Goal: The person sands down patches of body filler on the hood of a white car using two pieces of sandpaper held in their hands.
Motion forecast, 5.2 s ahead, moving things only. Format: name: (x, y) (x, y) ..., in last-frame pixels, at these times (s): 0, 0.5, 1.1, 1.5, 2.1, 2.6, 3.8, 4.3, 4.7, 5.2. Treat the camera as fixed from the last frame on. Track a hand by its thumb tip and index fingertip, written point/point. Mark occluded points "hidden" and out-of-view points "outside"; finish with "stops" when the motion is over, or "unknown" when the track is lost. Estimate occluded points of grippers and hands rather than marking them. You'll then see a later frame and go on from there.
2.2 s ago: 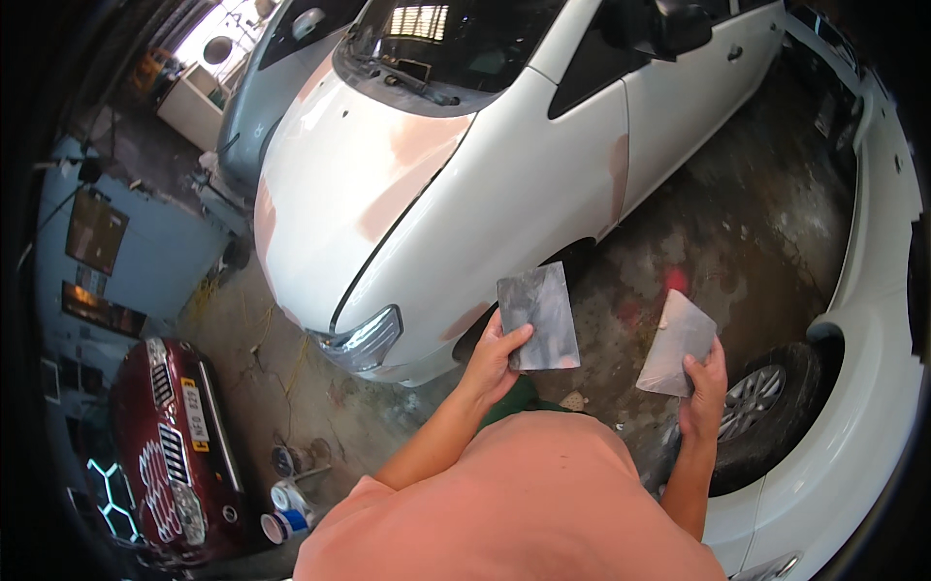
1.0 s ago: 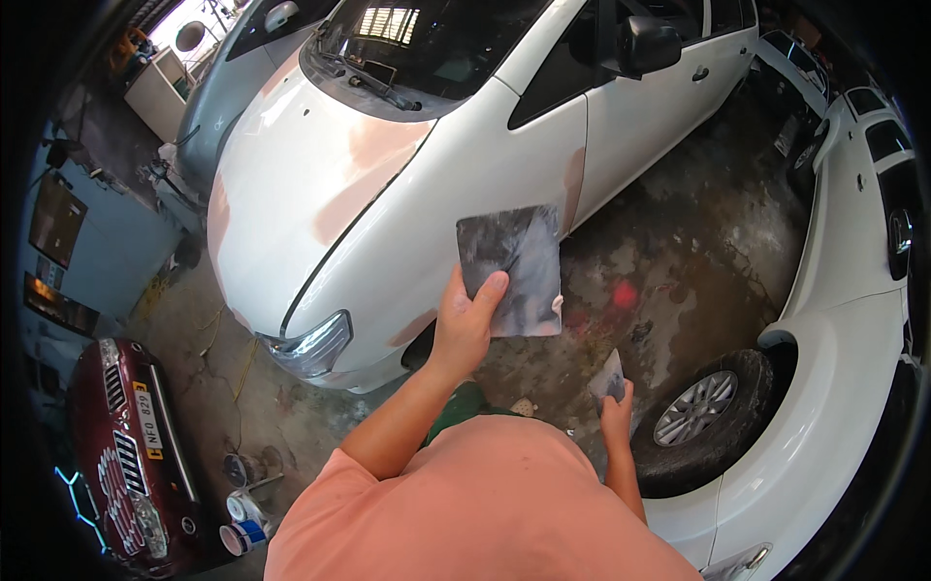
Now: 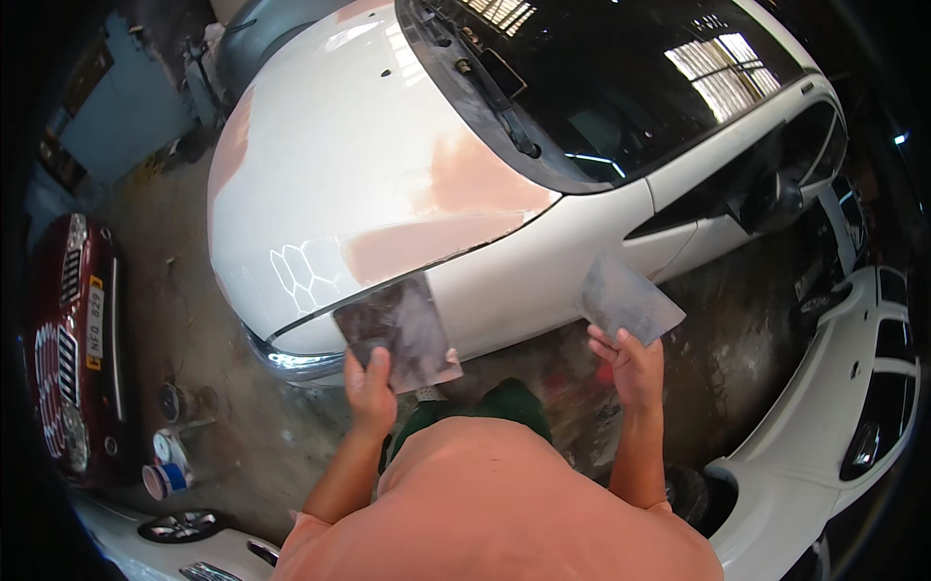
dark stained metal putty spreader: (397, 333) (411, 382) (448, 396) (449, 395) (451, 394) (438, 419) (426, 452) outside outside outside
light gray metal putty spreader: (628, 301) (551, 213) (521, 228) (484, 250) (523, 225) (443, 266) (391, 280) (335, 444) (435, 418) (292, 460)
left hand: (375, 349)/(375, 321) (403, 410)/(378, 388) (452, 420)/(421, 406) (453, 420)/(421, 407) (455, 418)/(426, 405) (442, 440)/(412, 429) (434, 470)/(413, 459) outside outside outside
right hand: (623, 329)/(619, 308) (569, 224)/(560, 214) (553, 228)/(537, 220) (515, 244)/(500, 239) (549, 226)/(540, 220) (473, 261)/(453, 259) (421, 271)/(407, 272) (348, 429)/(339, 428) (440, 415)/(437, 410) (296, 462)/(293, 451)

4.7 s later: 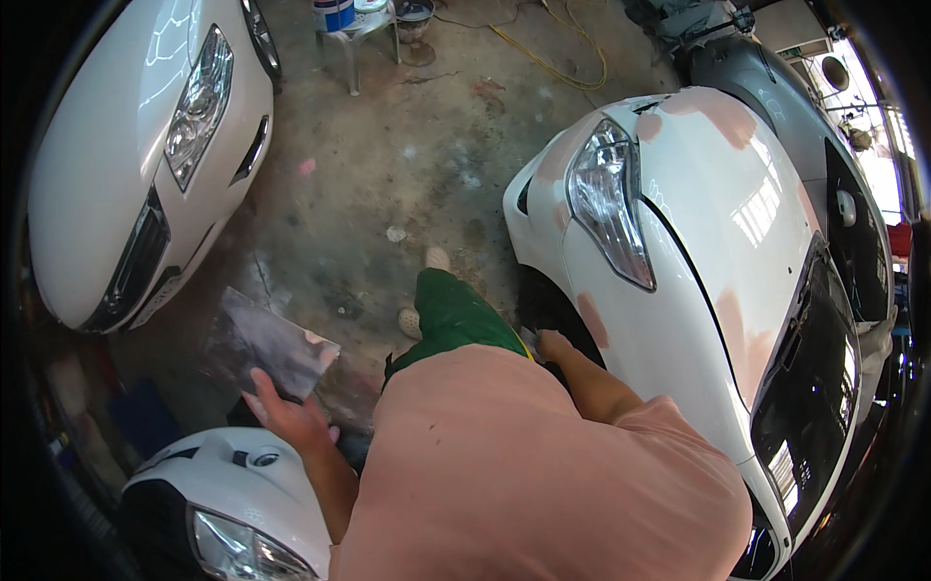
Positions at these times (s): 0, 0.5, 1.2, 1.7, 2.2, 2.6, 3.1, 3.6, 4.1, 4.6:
dark stained metal putty spreader: (271, 346) (225, 167) (284, 19) outside (238, 93) (190, 193) (145, 233) (157, 202) (160, 152) (132, 148)
light gray metal putty spreader: (529, 340) (453, 189) (410, 99) (331, 93) (252, 232) (208, 304) (156, 328) (137, 271) (155, 264) (129, 240)
left hand: (253, 371)/(239, 348) (207, 171)/(205, 170) (269, 19)/(278, 28) outside (232, 81)/(253, 82) (185, 174)/(213, 174) (135, 214)/(173, 211) (145, 180)/(182, 174) (163, 135)/(168, 144) (140, 135)/(149, 151)
right hand: (538, 346)/(538, 340) (456, 195)/(464, 190) (425, 97)/(424, 96) (319, 105)/(346, 103) (250, 242)/(289, 250) (208, 305)/(254, 331) (159, 337)/(179, 372) (137, 281)/(150, 275) (150, 274)/(188, 267) (121, 245)/(171, 247)

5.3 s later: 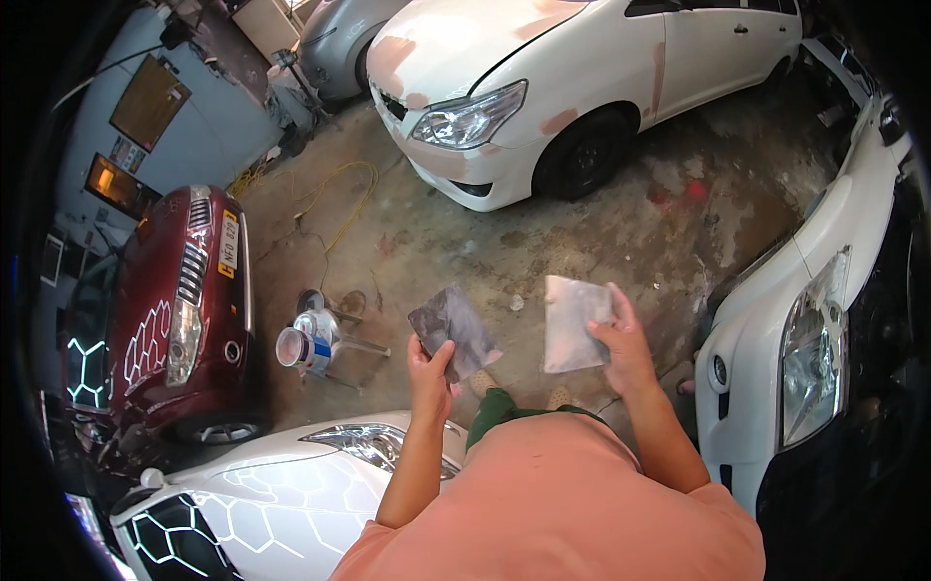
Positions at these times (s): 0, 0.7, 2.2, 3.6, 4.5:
dark stained metal putty spreader: (454, 333) (492, 330) (387, 329) (560, 226) (641, 214)
light gray metal putty spreader: (577, 324) (539, 378) (602, 336) (528, 240) (607, 209)
left hand: (451, 341)/(438, 325) (482, 335)/(482, 323) (370, 343)/(366, 325) (534, 271)/(539, 267) (615, 219)/(623, 216)
right hand: (593, 324)/(601, 290) (541, 407)/(526, 387) (609, 341)/(608, 330) (554, 245)/(547, 239) (658, 240)/(638, 252)

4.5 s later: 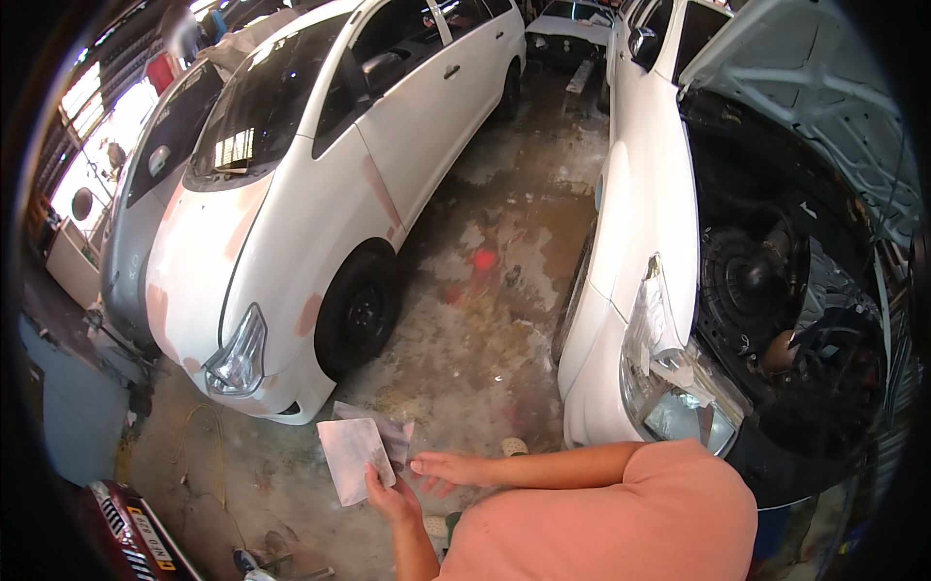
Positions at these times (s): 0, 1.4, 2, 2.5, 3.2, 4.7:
dark stained metal putty spreader: (388, 437) outside outside (465, 538) (404, 444) outside
light gray metal putty spreader: (354, 459) (448, 565) (464, 558) (429, 523) (382, 440) (418, 577)
left hand: (364, 467)/(375, 450) outside/(466, 577) (520, 573)/(482, 566) (485, 546)/(450, 535) (412, 474)/(393, 464) outside/(423, 570)
right hand: (413, 462)/(409, 472) outside (533, 575)/outside (486, 535)/(459, 534) (421, 448)/(401, 444) (435, 577)/(411, 578)

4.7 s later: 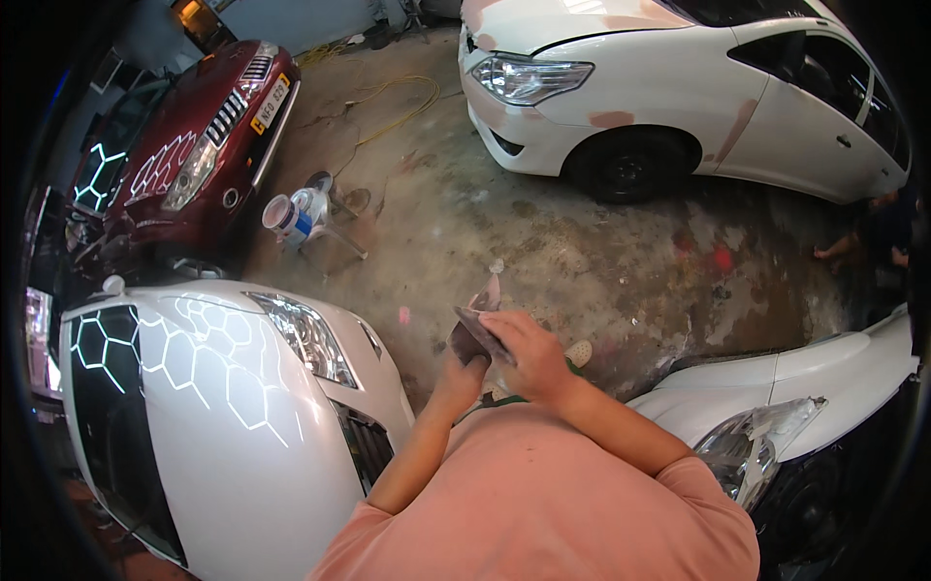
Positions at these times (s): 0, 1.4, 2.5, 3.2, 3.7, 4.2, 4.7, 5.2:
dark stained metal putty spreader: (484, 334) (402, 428) (392, 397) (407, 376) (390, 428) (404, 377) (406, 359) (386, 395)
light gray metal putty spreader: (477, 322) (427, 352) (392, 351) (408, 356) (409, 351) (391, 376) (405, 370) (389, 360)
left hand: (487, 359)/(488, 324) (443, 377)/(420, 337) (409, 378)/(390, 336) (422, 371)/(399, 333) (429, 391)/(419, 355) (412, 400)/(381, 357) (423, 393)/(389, 348) (412, 381)/(376, 338)
right hand: (505, 336)/(496, 312) (420, 419)/(391, 410) (403, 390)/(386, 372) (411, 386)/(388, 378) (401, 423)/(375, 419) (408, 383)/(386, 370) (403, 367)/(393, 349) (386, 395)/(375, 380)

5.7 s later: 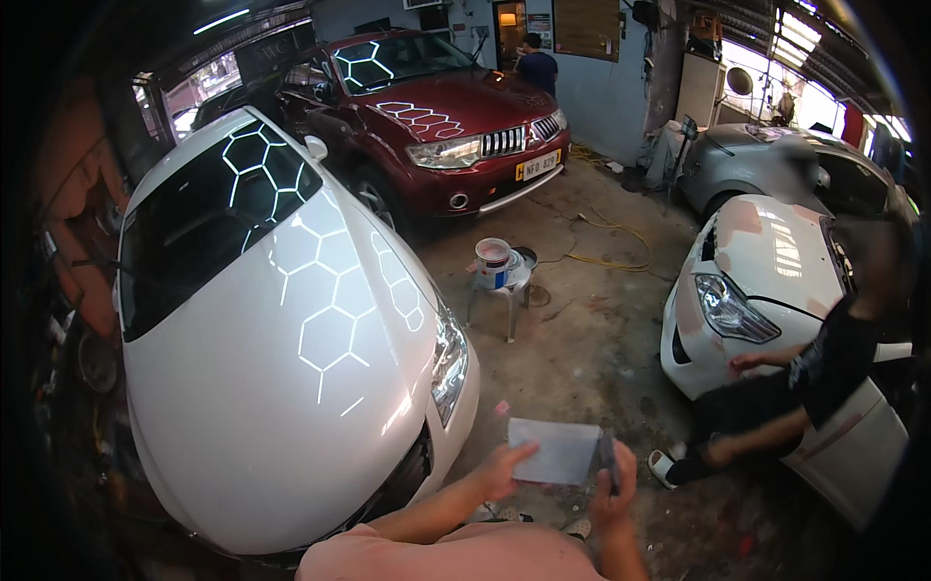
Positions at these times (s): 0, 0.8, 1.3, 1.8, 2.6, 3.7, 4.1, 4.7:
dark stained metal putty spreader: (608, 462) (597, 465) (599, 469) (650, 451) (595, 458) (610, 489) (632, 489) (636, 424)
light gray metal putty spreader: (553, 452) (573, 457) (578, 468) (577, 499) (590, 433) (595, 425) (572, 444) (579, 423)
left hand: (535, 444)/(550, 442) (574, 464)/(571, 431) (570, 490)/(589, 460) (553, 512)/(570, 493) (557, 452)/(593, 427) (579, 439)/(584, 424) (550, 456)/(567, 439) (563, 430)/(568, 420)
right hand: (604, 470)/(611, 449) (614, 477)/(609, 455) (586, 487)/(592, 469) (651, 458)/(653, 445) (612, 483)/(611, 453) (621, 481)/(634, 464) (643, 493)/(646, 481) (648, 429)/(647, 418)

